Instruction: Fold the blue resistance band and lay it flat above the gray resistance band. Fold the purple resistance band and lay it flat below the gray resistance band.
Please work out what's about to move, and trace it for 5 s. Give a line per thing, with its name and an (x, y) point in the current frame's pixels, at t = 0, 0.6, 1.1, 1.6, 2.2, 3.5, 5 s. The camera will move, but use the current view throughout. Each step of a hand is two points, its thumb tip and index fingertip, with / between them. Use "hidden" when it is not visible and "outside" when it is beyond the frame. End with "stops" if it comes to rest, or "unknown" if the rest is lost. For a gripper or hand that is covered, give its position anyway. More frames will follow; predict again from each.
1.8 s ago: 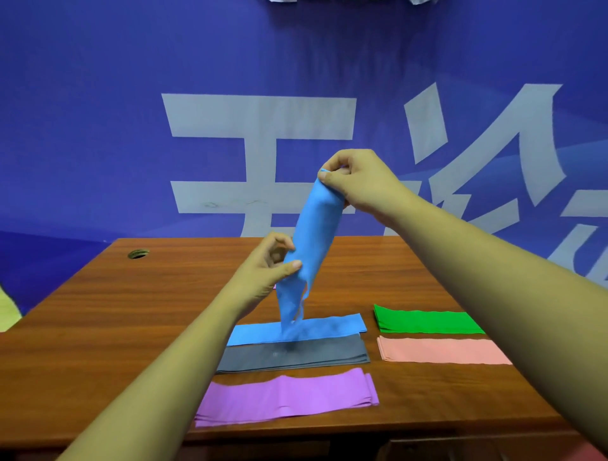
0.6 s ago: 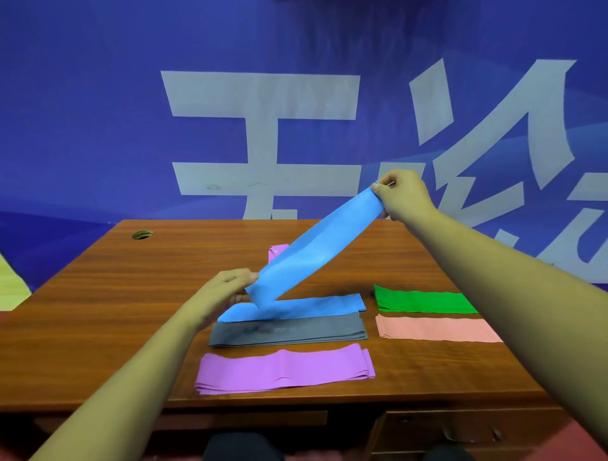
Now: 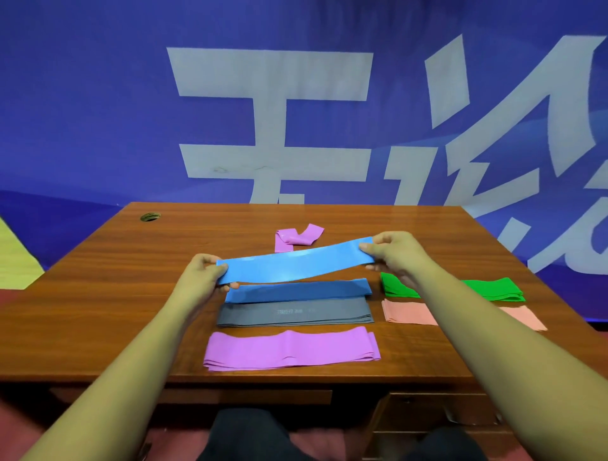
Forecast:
single blue resistance band: (295, 264) (289, 275) (278, 258) (281, 257) (283, 328) stops
single purple resistance band: (297, 238) (297, 238) (297, 238) (297, 238) (297, 238) (324, 242) (336, 237)
left hand: (223, 265)/(222, 263) (226, 279)/(225, 274) (227, 286)/(225, 278) (232, 289)/(234, 286) (271, 248)/(269, 248) (292, 180)/(294, 185) (334, 189)/(337, 195)
right hand: (360, 247)/(366, 248) (358, 274)/(355, 266) (352, 281)/(351, 279) (360, 284)/(353, 281) (318, 246)/(317, 241) (343, 241)/(345, 246) (343, 161)/(341, 166)

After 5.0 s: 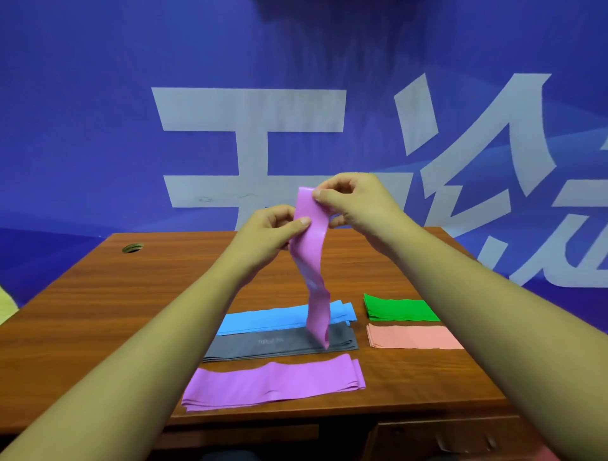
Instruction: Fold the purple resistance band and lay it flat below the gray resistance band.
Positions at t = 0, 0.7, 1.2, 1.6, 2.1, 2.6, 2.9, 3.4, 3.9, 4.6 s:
single purple resistance band: (313, 266) (308, 282) (293, 330) (279, 367) (273, 381) (267, 380) (262, 381) hidden hidden hidden
stack of purple resistance bands: (274, 383) (274, 383) (274, 383) (274, 383) (274, 383) (274, 383) (268, 384) (274, 384) (274, 373) (272, 371)
left hand: (309, 220)/(313, 226) (280, 319)/(284, 321) (231, 358)/(232, 355) (203, 371)/(201, 368) (194, 385)/(190, 382) (195, 382)/(178, 397) (195, 378)/(178, 385) (253, 343)/(238, 346) (271, 362)/(264, 349) (273, 353)/(273, 342)
right hand: (315, 194)/(314, 199) (355, 222)/(353, 226) (362, 287)/(362, 293) (354, 340)/(358, 351) (345, 360)/(353, 358) (345, 365)/(347, 363) (277, 390)/(279, 385) (285, 349)/(277, 365) (285, 362)/(290, 363) (287, 355)/(296, 350)

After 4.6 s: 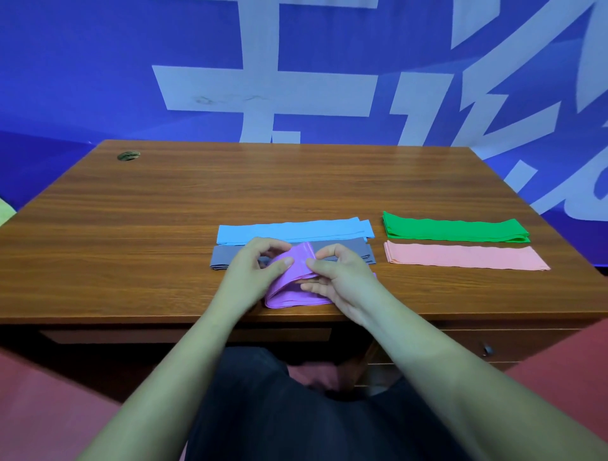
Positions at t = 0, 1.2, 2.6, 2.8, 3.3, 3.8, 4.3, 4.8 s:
stack of purple resistance bands: (290, 278) (286, 282) (301, 270) (300, 267) (303, 244) (318, 220) (327, 211) (335, 206)
left hand: (291, 261)/(291, 250) (286, 262)/(287, 261) (319, 291)/(306, 242) (300, 285)/(300, 262) (310, 258)/(302, 232) (337, 235)/(311, 172) (359, 212)/(344, 182) (346, 215)/(339, 195)
right hand: (306, 263)/(314, 259) (299, 269)/(305, 263) (316, 247)/(318, 243) (318, 236)/(317, 231) (332, 194)/(331, 190) (345, 154)/(350, 152) (370, 120)/(371, 116) (381, 125)/(380, 124)

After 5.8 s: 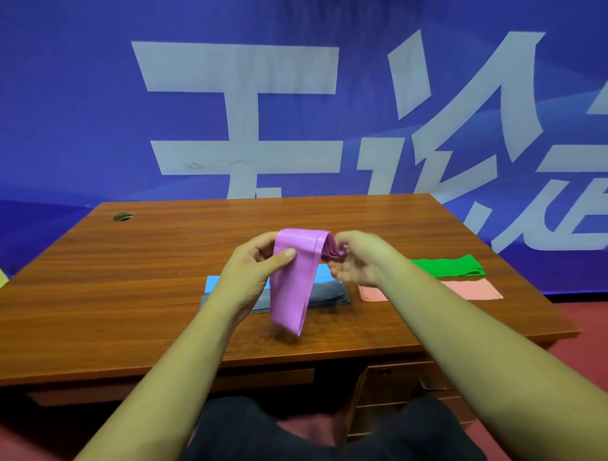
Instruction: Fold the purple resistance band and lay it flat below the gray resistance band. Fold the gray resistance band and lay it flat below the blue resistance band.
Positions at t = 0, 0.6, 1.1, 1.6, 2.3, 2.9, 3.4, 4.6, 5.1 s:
stack of purple resistance bands: (297, 266) (303, 281) (302, 267) (308, 274) (303, 279) (278, 311) (269, 328) (264, 330) (264, 330)
gray resistance bands: (321, 294) (321, 294) (321, 294) (321, 294) (321, 294) (321, 294) (321, 294) (263, 297) (256, 293)
left hand: (296, 253)/(298, 239) (300, 252)/(276, 239) (302, 239)/(278, 229) (303, 247)/(290, 225) (297, 299)/(295, 281) (260, 325)/(259, 309) (242, 321)/(235, 314) (218, 301)/(201, 311) (240, 275)/(226, 274)
right hand: (332, 251)/(328, 252) (324, 279)/(320, 282) (308, 248)/(305, 230) (310, 245)/(305, 226) (317, 253)/(315, 242) (305, 292)/(306, 288) (296, 324)/(303, 312) (244, 308)/(250, 308) (264, 262)/(263, 284)

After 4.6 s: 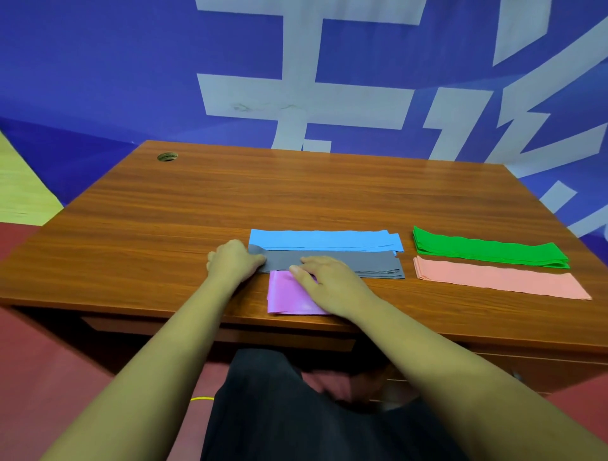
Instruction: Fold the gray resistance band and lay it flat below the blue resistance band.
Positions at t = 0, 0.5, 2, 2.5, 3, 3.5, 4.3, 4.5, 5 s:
stack of blue resistance bands: (325, 240) (325, 240) (325, 240) (325, 240) (321, 224) (320, 225) (347, 214) (358, 217) (361, 234)
gray resistance bands: (318, 261) (314, 260) (346, 264) (340, 268) (339, 280) stops
left hand: (262, 257)/(245, 265) (290, 233)/(275, 230) (334, 267)/(338, 247) (316, 239)/(317, 237) (263, 236)/(244, 236) (262, 231)/(256, 229) (342, 235)/(341, 207) (338, 239)/(343, 216) (342, 244)/(345, 228)
right hand: (292, 269)/(296, 269) (319, 222)/(313, 246) (377, 253)/(384, 246) (370, 244)/(369, 231) (312, 231)/(325, 250) (313, 228)/(329, 245) (354, 208)/(350, 205) (369, 207)/(366, 206) (383, 235)/(391, 231)

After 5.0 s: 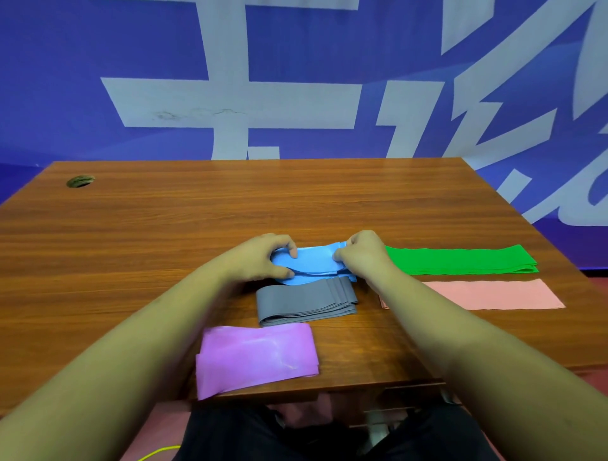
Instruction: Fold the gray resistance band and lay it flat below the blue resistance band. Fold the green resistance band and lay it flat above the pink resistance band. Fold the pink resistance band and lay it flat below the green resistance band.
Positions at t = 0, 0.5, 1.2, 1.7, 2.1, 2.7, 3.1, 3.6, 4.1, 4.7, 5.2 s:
green resistance bands: (456, 261) (456, 261) (458, 259) (464, 258) (473, 245) (476, 241) (480, 246) (467, 256) (470, 256) (487, 261) (487, 261)
pink resistance bands: (477, 295) (477, 295) (477, 295) (477, 295) (477, 295) (477, 295) (477, 295) (477, 295) (477, 295) (489, 298) (490, 296)
left hand: (293, 277)/(295, 257) (301, 262)/(298, 260) (392, 248)/(377, 239) (398, 254)/(391, 248) (472, 248)/(453, 231) (475, 267)/(464, 234) (464, 258)/(465, 232) (452, 265)/(451, 248) (449, 256)/(443, 246) (406, 292)/(391, 273) (414, 275)/(407, 270)
right hand: (341, 258)/(348, 255) (347, 247)/(349, 243) (426, 270)/(422, 271) (425, 275)/(419, 263) (463, 217)/(451, 229) (479, 230)/(476, 226) (494, 232)/(496, 230) (488, 249)/(491, 234) (494, 255)/(485, 245) (453, 314)/(440, 295) (451, 311)/(439, 297)

